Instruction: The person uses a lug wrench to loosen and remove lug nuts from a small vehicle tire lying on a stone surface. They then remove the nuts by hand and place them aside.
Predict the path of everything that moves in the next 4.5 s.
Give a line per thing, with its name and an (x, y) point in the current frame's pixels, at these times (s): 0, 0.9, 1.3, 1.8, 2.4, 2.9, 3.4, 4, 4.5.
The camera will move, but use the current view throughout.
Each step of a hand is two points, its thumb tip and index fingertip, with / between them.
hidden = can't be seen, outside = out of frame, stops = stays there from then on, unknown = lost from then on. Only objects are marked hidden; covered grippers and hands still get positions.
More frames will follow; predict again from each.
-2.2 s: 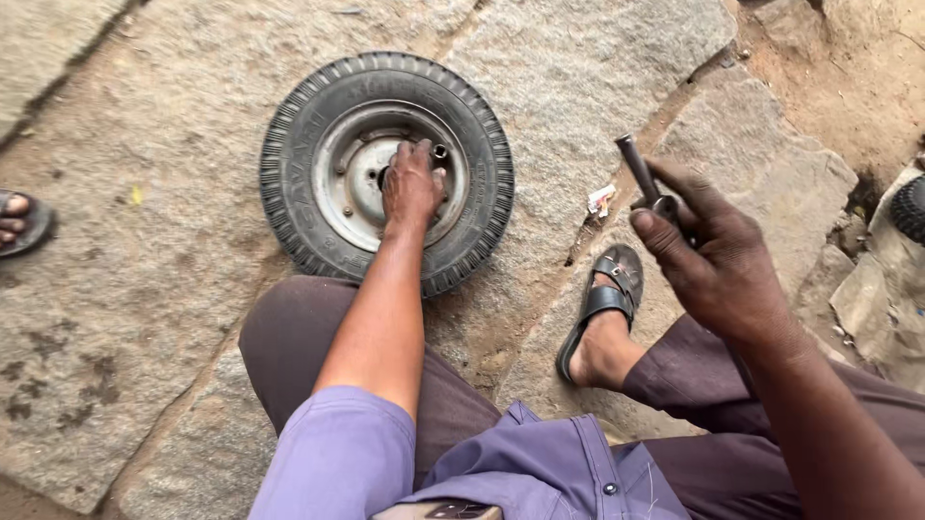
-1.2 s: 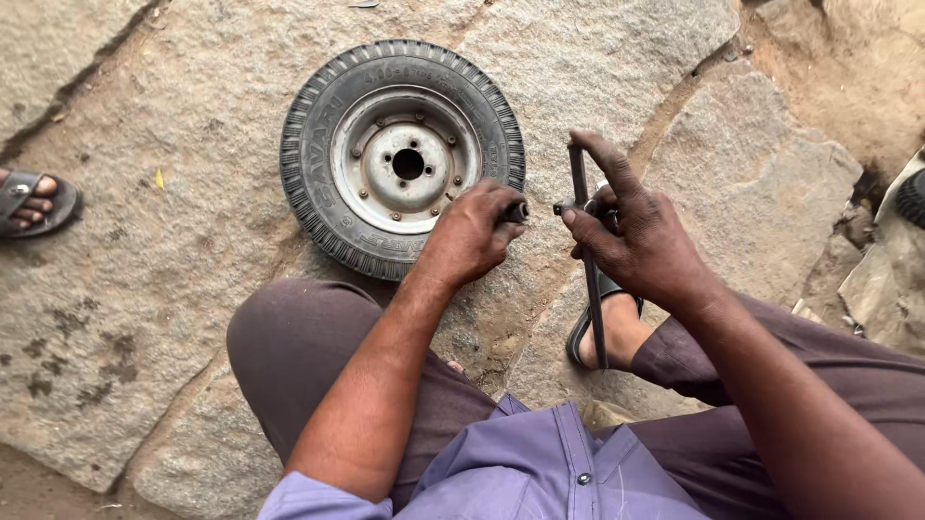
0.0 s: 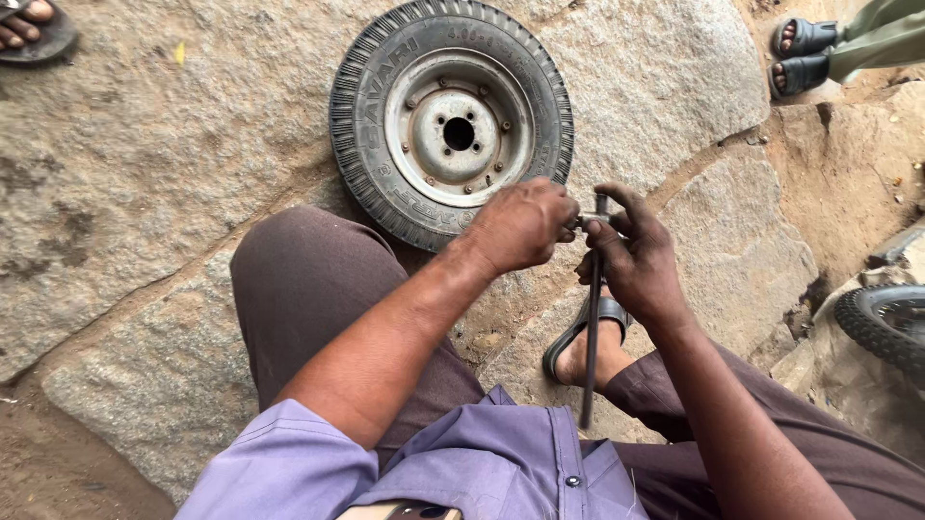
metal lug wrench handle: (594, 311) (597, 314) (577, 235) (557, 154) (551, 147) (559, 156) (550, 103) (481, 79) (425, 59)
steel socket: (571, 222) (544, 230) (504, 159) (492, 162) (478, 166) (482, 166) (489, 72) (489, 72) hidden
left hand: (567, 231)/(561, 231) (540, 249)/(537, 235) (450, 114)/(438, 92) (454, 90)/(441, 86) (443, 114)/(427, 80) (463, 124)/(440, 78) (457, 104)/(438, 60) (445, 100)/(425, 62) (447, 102)/(426, 62)
right hand: (590, 227)/(595, 190) (554, 218)/(556, 194) (512, 170)/(513, 159) (490, 171)/(474, 152) (542, 174)/(553, 153) (671, 149)/(622, 146) (669, 126)/(613, 141) outside (456, 84)/(465, 67)

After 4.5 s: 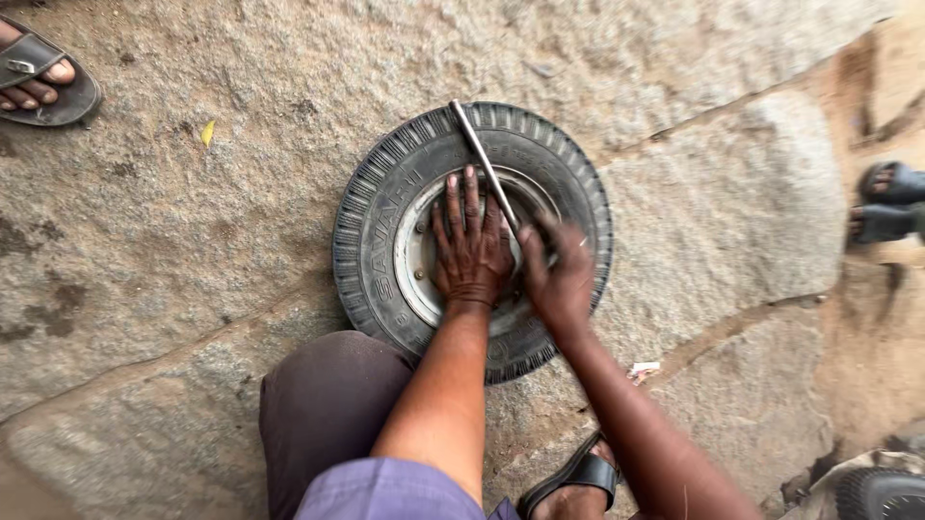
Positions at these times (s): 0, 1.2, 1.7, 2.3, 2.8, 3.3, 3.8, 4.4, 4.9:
metal lug wrench handle: (488, 173) (439, 276) (484, 322) (628, 303) (634, 236) (605, 217) (518, 215) (512, 330) (605, 285)
steel socket: hidden hidden hidden (555, 259) (553, 278) (523, 311) hidden hidden (527, 268)
left hand: (496, 227)/(488, 183) (306, 238)/(322, 223) (341, 236)/(339, 223) (326, 236)/(318, 222) (326, 244)/(316, 228) (327, 249)/(316, 234) (326, 241)/(314, 224) (341, 242)/(340, 219) (328, 233)/(320, 208)
right hand: (508, 231)/(524, 210) (372, 305)/(384, 273) (388, 417)/(414, 377) (644, 316)/(656, 302) (607, 188)/(666, 161) (546, 185)/(612, 167) (417, 191)/(482, 148) (435, 406)/(455, 397) (609, 291)/(656, 286)

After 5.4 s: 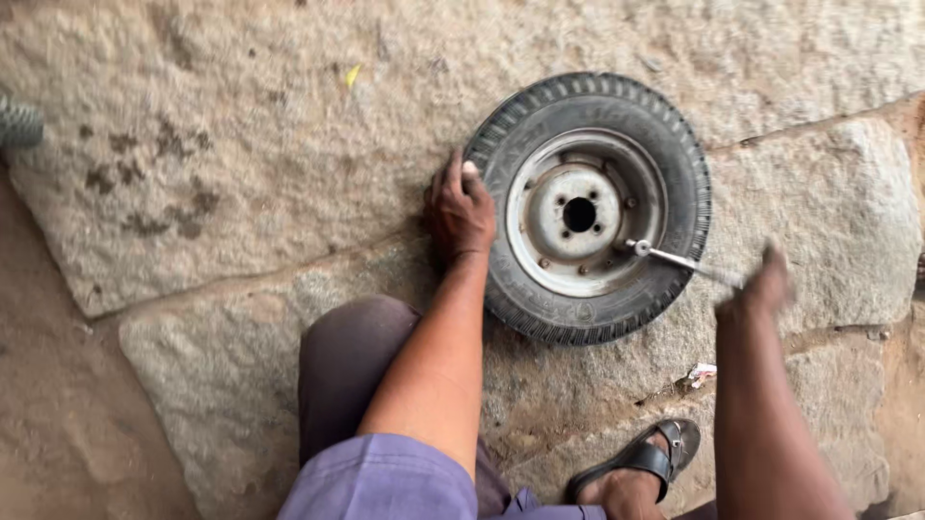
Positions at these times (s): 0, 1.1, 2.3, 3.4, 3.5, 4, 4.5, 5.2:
metal lug wrench handle: (701, 269) (707, 178) (619, 170) (713, 236) (709, 224) (539, 224) (632, 348) (729, 370)
steel socket: (632, 246) (631, 248) (632, 252) (619, 254) (616, 256) (624, 261) (622, 293) (678, 371)
left hand: (466, 165)/(456, 145) (468, 162)/(453, 145) (464, 159)/(454, 144) (452, 152)/(447, 145) (449, 151)/(445, 146) (445, 144)/(443, 142) (502, 312)/(509, 263) (495, 329)/(503, 273)
right hand: (756, 235)/(753, 243) (682, 258)/(708, 241) (568, 171)/(626, 136) (677, 240)/(726, 236) (645, 207)/(708, 211) (506, 266)/(550, 215) (600, 399)/(630, 364) (742, 355)/(757, 272)

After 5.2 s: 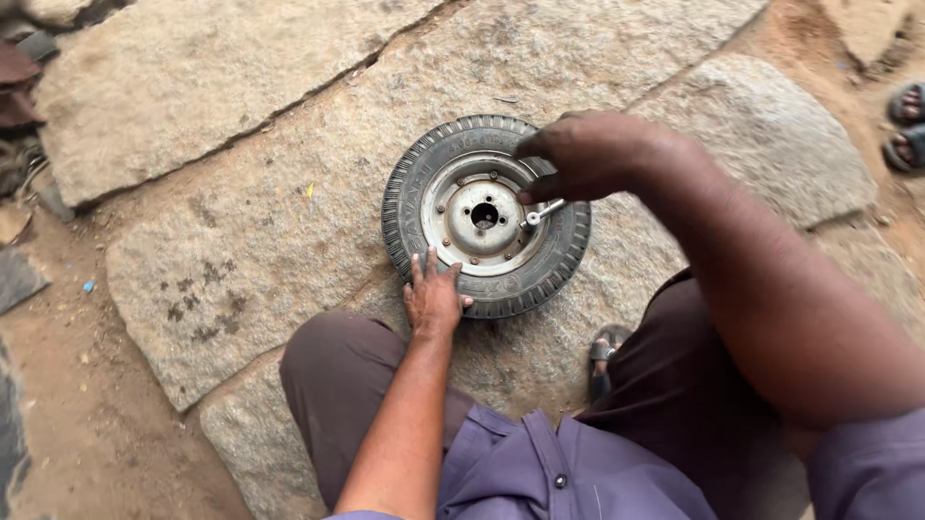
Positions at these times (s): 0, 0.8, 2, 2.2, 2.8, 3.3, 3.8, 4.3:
metal lug wrench handle: (556, 205) (537, 178) (539, 152) (461, 193) (546, 151) (594, 88) (588, 85) (588, 100)
steel socket: (526, 224) hidden hidden (508, 197) hidden hidden hidden hidden
left hand: (472, 303)/(460, 262) (533, 194)/(513, 210) (517, 191)/(507, 188) (506, 187)/(494, 189) (528, 191)/(517, 172) (524, 174)/(505, 170) (524, 147)/(521, 157) (500, 193)/(507, 188)
right hand: (533, 184)/(527, 140) (541, 135)/(523, 109) (609, 110)/(604, 77) (603, 108)/(600, 75) (595, 118)/(588, 91) (587, 120)/(580, 93) (574, 104)/(566, 77) (579, 114)/(575, 104)

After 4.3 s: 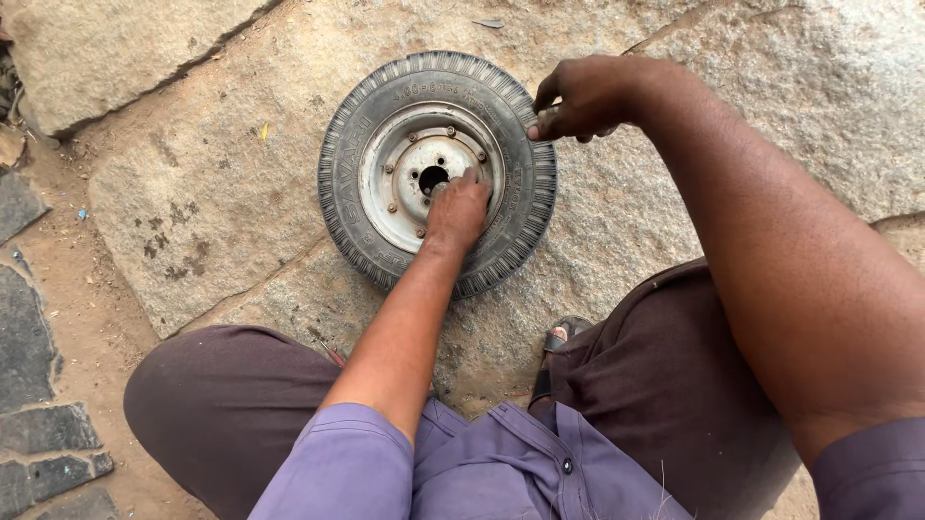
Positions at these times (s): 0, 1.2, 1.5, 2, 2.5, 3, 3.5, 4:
metal lug wrench handle: (548, 116) (636, 157) (651, 164) (643, 166) (627, 171) (613, 197) stops
small dark lug nut: (481, 156) (481, 156) (481, 156) (474, 157) (471, 153) (482, 161) (561, 192) (665, 232)
left hand: (475, 202)/(486, 196) (478, 206)/(480, 195) (477, 207)/(469, 196) (486, 178)/(481, 157) (477, 167)/(471, 156) (498, 169)/(494, 174) (447, 146)/(433, 136) (458, 143)/(444, 142)
right hand: (531, 137)/(545, 112) (592, 155)/(609, 157) (614, 160)/(618, 154) (606, 160)/(605, 151) (610, 163)/(594, 158) (604, 162)/(614, 141) (603, 160)/(612, 138) (595, 157)/(600, 138)

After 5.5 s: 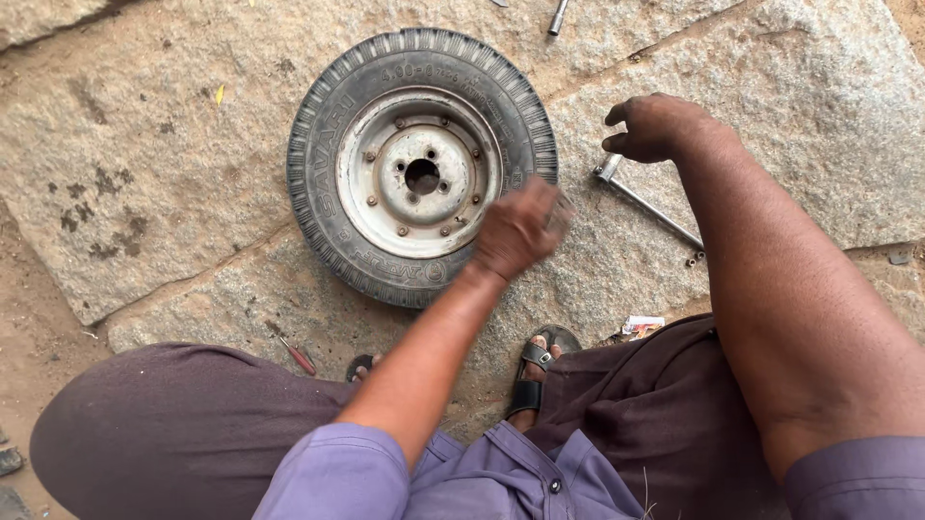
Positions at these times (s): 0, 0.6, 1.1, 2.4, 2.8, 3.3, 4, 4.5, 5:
small dark lug nut: (558, 211) (601, 272) stops
left hand: (564, 198)/(550, 191) (460, 239)/(475, 234) (441, 241)/(456, 236) (422, 244)/(457, 228) (425, 242)/(458, 232) (424, 248)/(454, 239) (426, 244)/(457, 232) (442, 247)/(462, 243) (447, 249)/(464, 244)
right hand: (607, 147)/(615, 119) (569, 162)/(570, 130) (492, 171)/(565, 110) (494, 174)/(559, 119) stops

